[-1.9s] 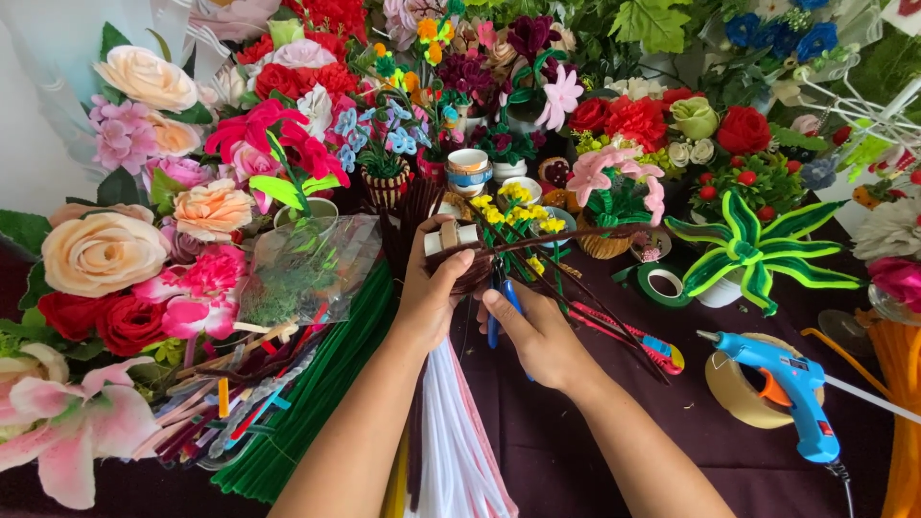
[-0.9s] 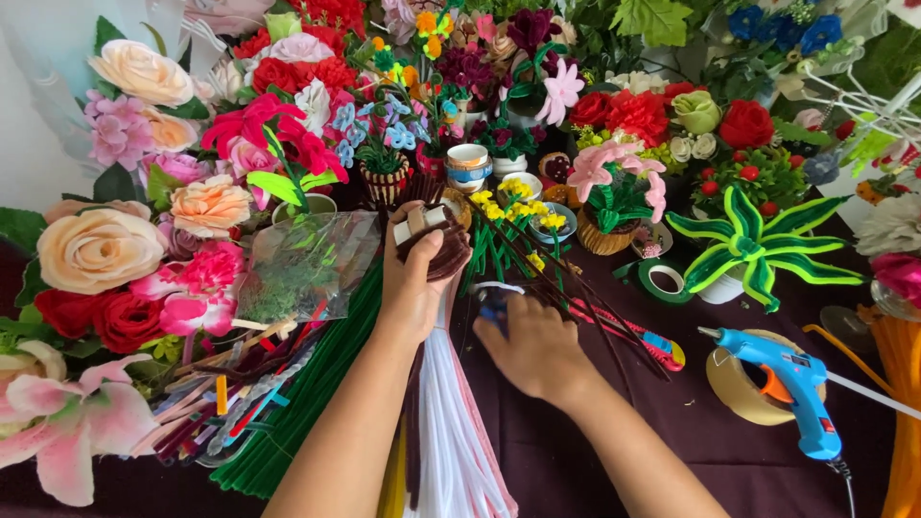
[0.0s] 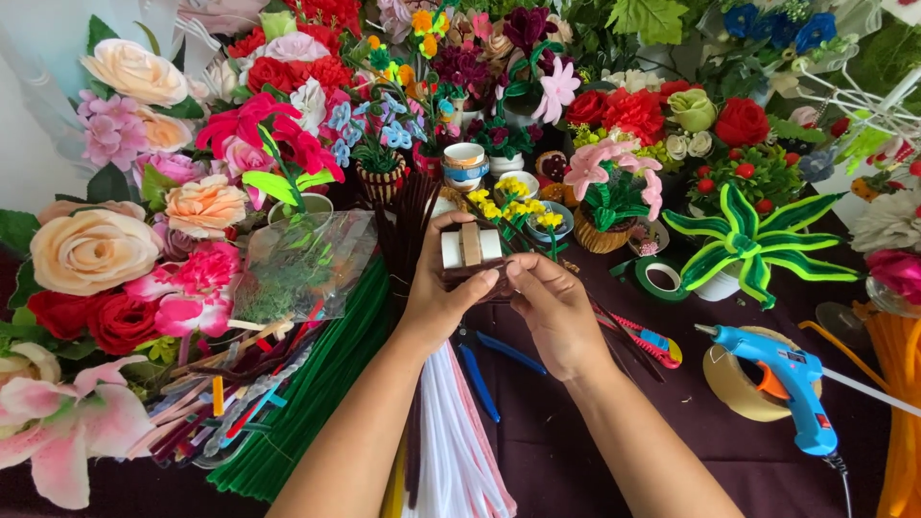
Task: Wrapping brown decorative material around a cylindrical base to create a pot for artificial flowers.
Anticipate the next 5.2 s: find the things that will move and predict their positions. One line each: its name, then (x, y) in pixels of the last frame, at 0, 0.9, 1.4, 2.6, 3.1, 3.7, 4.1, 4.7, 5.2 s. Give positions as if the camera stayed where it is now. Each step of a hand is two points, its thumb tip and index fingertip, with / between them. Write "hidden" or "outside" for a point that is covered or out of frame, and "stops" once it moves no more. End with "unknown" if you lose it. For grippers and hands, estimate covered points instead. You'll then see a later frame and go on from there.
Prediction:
left hand: (498, 277)/(471, 221) (502, 278)/(471, 221) (499, 277)/(469, 221) (513, 285)/(485, 217) (506, 285)/(473, 207) (492, 296)/(484, 220) (493, 297)/(488, 226) (501, 265)/(465, 223) (507, 275)/(469, 221)
right hand: (508, 268)/(497, 268) (507, 266)/(501, 265) (497, 271)/(501, 262) (503, 269)/(493, 274) (511, 272)/(508, 263) (504, 281)/(500, 280) (503, 289)/(500, 287) (584, 282)/(587, 276) (578, 287)/(575, 283)

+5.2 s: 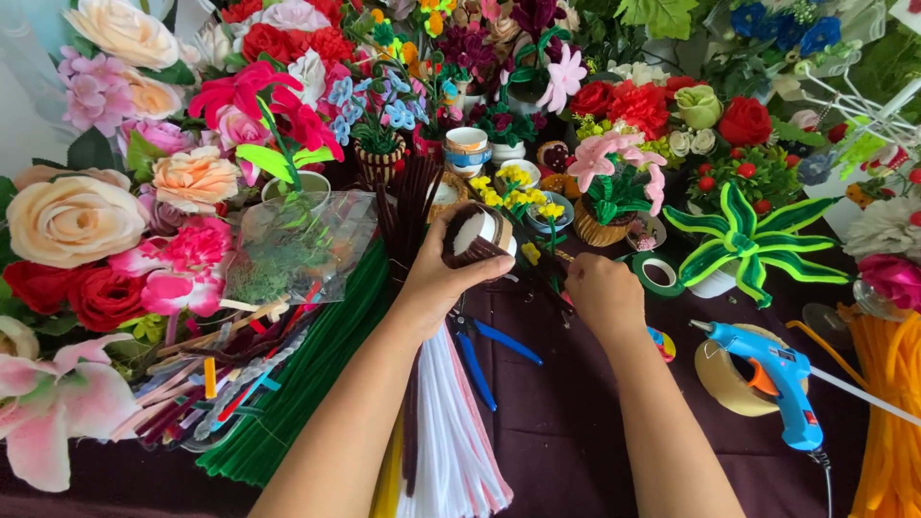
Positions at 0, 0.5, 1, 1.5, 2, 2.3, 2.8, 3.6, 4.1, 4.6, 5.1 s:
left hand: (514, 262)/(474, 206) (500, 234)/(487, 203) (509, 258)/(489, 208) (510, 268)/(490, 212) (466, 226)/(481, 214) (473, 231)/(484, 210) (480, 237)/(476, 205) (500, 257)/(482, 211) (500, 259)/(481, 209) (474, 230)/(475, 211) (468, 232)/(479, 233)
right hand: (575, 278)/(573, 273) (500, 270)/(520, 242) (502, 271)/(519, 258) (500, 269)/(518, 258) (501, 266)/(524, 252) (500, 264)/(520, 255) (500, 265)/(509, 253) (513, 256)/(515, 250) (512, 259)/(518, 249) (504, 265)/(512, 252) (495, 270)/(510, 253)

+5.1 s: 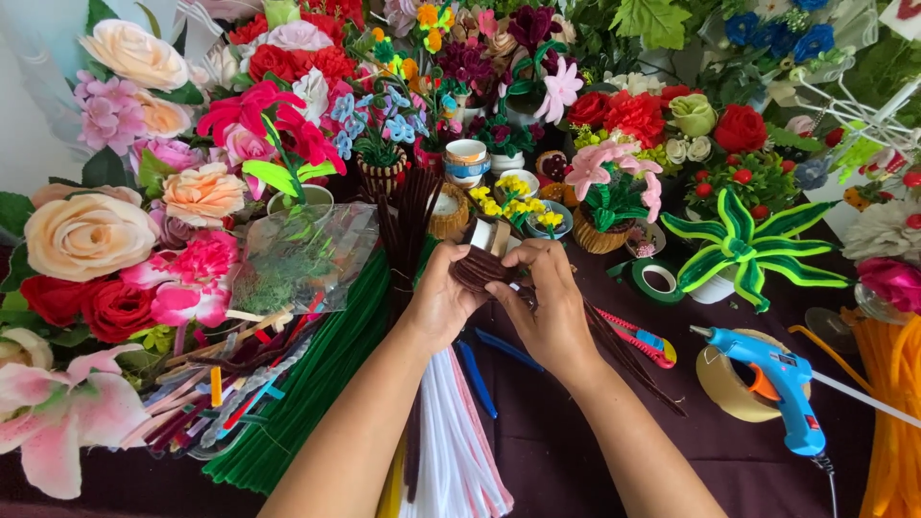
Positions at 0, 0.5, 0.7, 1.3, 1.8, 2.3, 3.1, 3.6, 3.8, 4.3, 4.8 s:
small white pot wrapped in brown pipe cleaners: (486, 255) (482, 252) (479, 253) (481, 249) (473, 239) (482, 243) (489, 247) (469, 239) (469, 240) (480, 238) (486, 245)
brown pipe cleaner: hidden hidden (563, 268) (629, 262) (630, 291) (635, 303) (625, 301) (611, 291) (511, 255) (510, 253) hidden
left hand: (466, 243)/(477, 244) (481, 237)/(473, 241) (471, 231)/(467, 238) (481, 234)/(473, 233) (516, 270)/(460, 202) (494, 267)/(483, 207) (501, 268)/(498, 216) (509, 265)/(452, 200) (512, 270)/(452, 201) (516, 268)/(488, 246) (492, 246)/(475, 236)
right hand: (492, 279)/(507, 263) (566, 287)/(576, 274) (575, 290)/(577, 282) (579, 246)/(574, 238) (538, 255)/(531, 234) (531, 262)/(522, 258) (525, 268)/(518, 266) (522, 265)/(501, 253) (525, 262)/(506, 254) (529, 262)/(511, 249) (517, 266)/(512, 260)

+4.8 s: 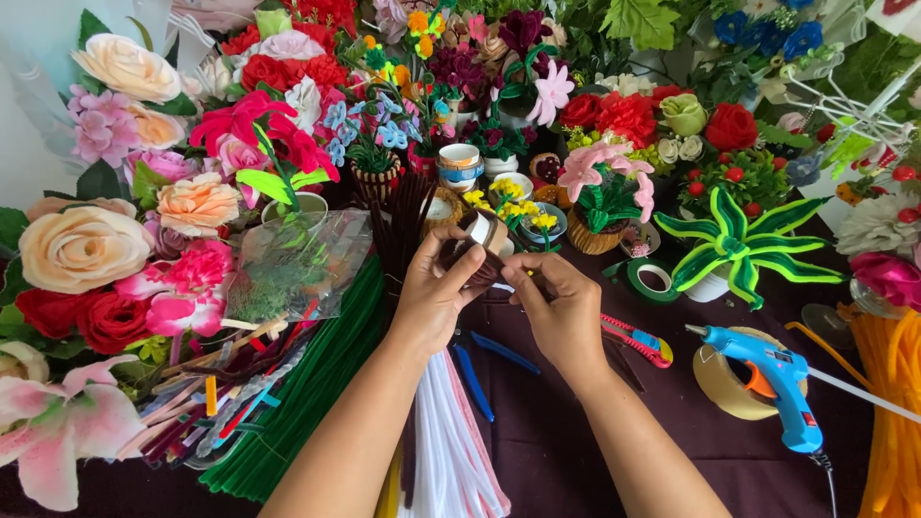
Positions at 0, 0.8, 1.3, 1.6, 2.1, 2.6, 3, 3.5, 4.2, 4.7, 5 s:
small white pot wrapped in brown pipe cleaners: (479, 248) (484, 255) (484, 268) (481, 268) (448, 253) (434, 240) (438, 242) (445, 245) (444, 245) (432, 238) (454, 247)
blue-handled cutting pliers: (469, 351) (469, 351) (469, 351) (469, 351) (469, 351) (484, 331) (501, 287) (498, 289) (495, 293) (467, 343) (472, 347)
brown pipe cleaner: hidden hidden hidden hidden (516, 228) (516, 192) (532, 198) (546, 212) (550, 228) hidden hidden
left hand: (486, 249)/(469, 239) (446, 226)/(468, 217) (466, 250)/(487, 234) (495, 283)/(488, 235) (464, 242)/(449, 224) (444, 234)/(428, 214) (452, 242)/(429, 211) (464, 253)/(442, 213) (469, 251)/(442, 211) (440, 237)/(420, 201) (474, 259)/(451, 207)
right hand: (510, 268)/(505, 262) (506, 272)/(505, 276) (507, 278)/(507, 281) (503, 283)/(502, 284) (503, 288)/(508, 289) (479, 362)/(500, 324) (491, 303)/(483, 299) (481, 296)/(485, 312) (481, 291)/(482, 323) (461, 375)/(490, 330) (506, 277)/(497, 275)

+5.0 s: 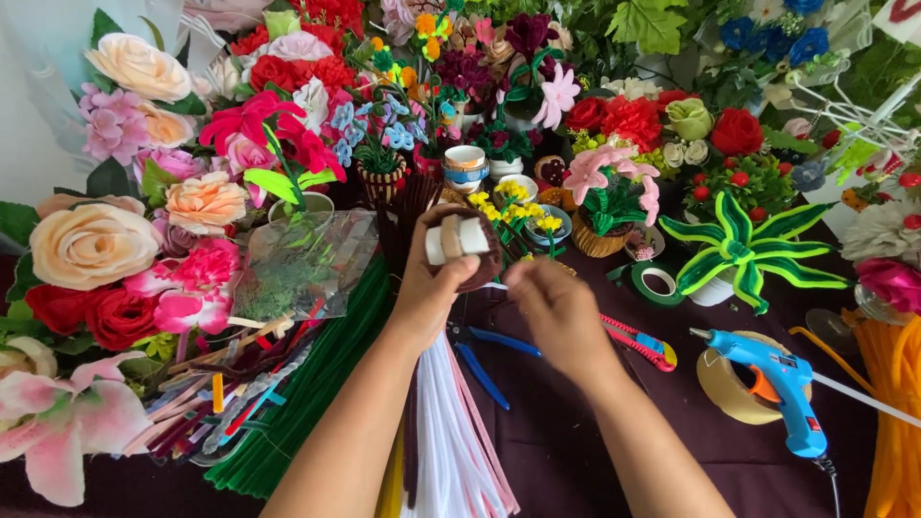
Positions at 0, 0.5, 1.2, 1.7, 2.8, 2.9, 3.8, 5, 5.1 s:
small white pot wrapped in brown pipe cleaners: (460, 248) (483, 256) (479, 252) (486, 256) (477, 268) (484, 284) (490, 326) (472, 255) (470, 247)
left hand: (480, 260)/(458, 208) (503, 288)/(486, 222) (505, 283)/(477, 222) (513, 289)/(487, 227) (452, 236)/(496, 259) (458, 240)/(506, 284) (506, 277)/(524, 333) (456, 233)/(489, 241) (472, 243)/(466, 209)
right hand: (511, 278)/(503, 276) (517, 274)/(508, 274) (508, 276)/(509, 264) (502, 280)/(504, 266) (523, 266)/(526, 254) (528, 267)/(532, 254) (508, 292)/(508, 294) (526, 290)/(517, 285) (545, 271)/(531, 259)

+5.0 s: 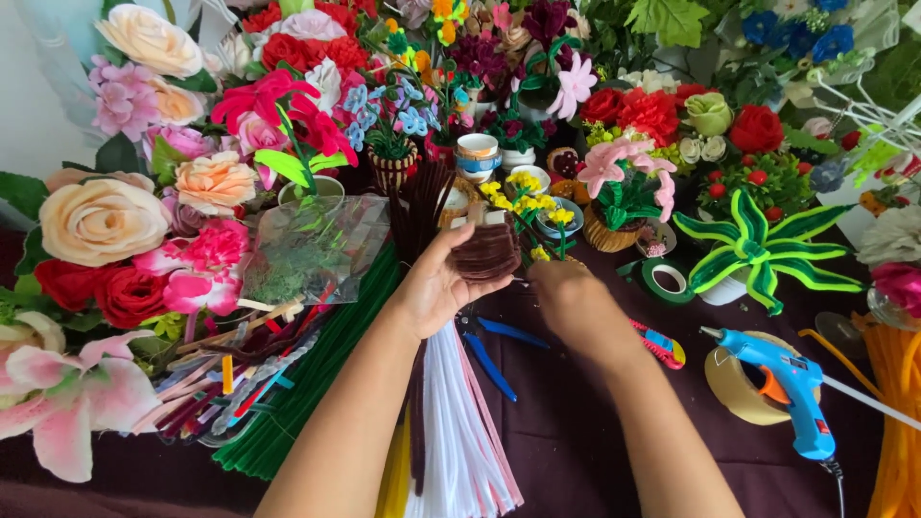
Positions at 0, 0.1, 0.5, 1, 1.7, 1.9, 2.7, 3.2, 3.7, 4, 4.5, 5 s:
small white pot wrapped in brown pipe cleaners: (485, 246) (485, 237) (493, 237) (488, 246) (495, 268) (494, 263) (494, 245) (493, 246) (485, 245) (482, 241) (493, 253) (496, 253)
brown pipe cleaner: hidden hidden (556, 238) (530, 271) (606, 292) (610, 293) (625, 301) (621, 303) (550, 266) (518, 254) hidden hidden
left hand: (471, 223)/(503, 232) (488, 233)/(480, 199) (532, 271)/(488, 198) (502, 275)/(485, 197) (498, 300)/(503, 235) (504, 296)/(497, 230) (497, 269)/(509, 214) (500, 277)/(510, 218) (515, 266)/(489, 209) (517, 270)/(480, 206) (483, 228)/(484, 213) (490, 248)/(486, 219)
right hand: (537, 283)/(527, 278) (557, 265)/(543, 252) (566, 248)/(560, 252) (523, 269)/(520, 253) (514, 295)/(509, 285) (513, 289)/(513, 277) (530, 268)/(524, 265) (526, 268)/(519, 266) (537, 268)/(515, 260) (530, 259)/(514, 252) stops

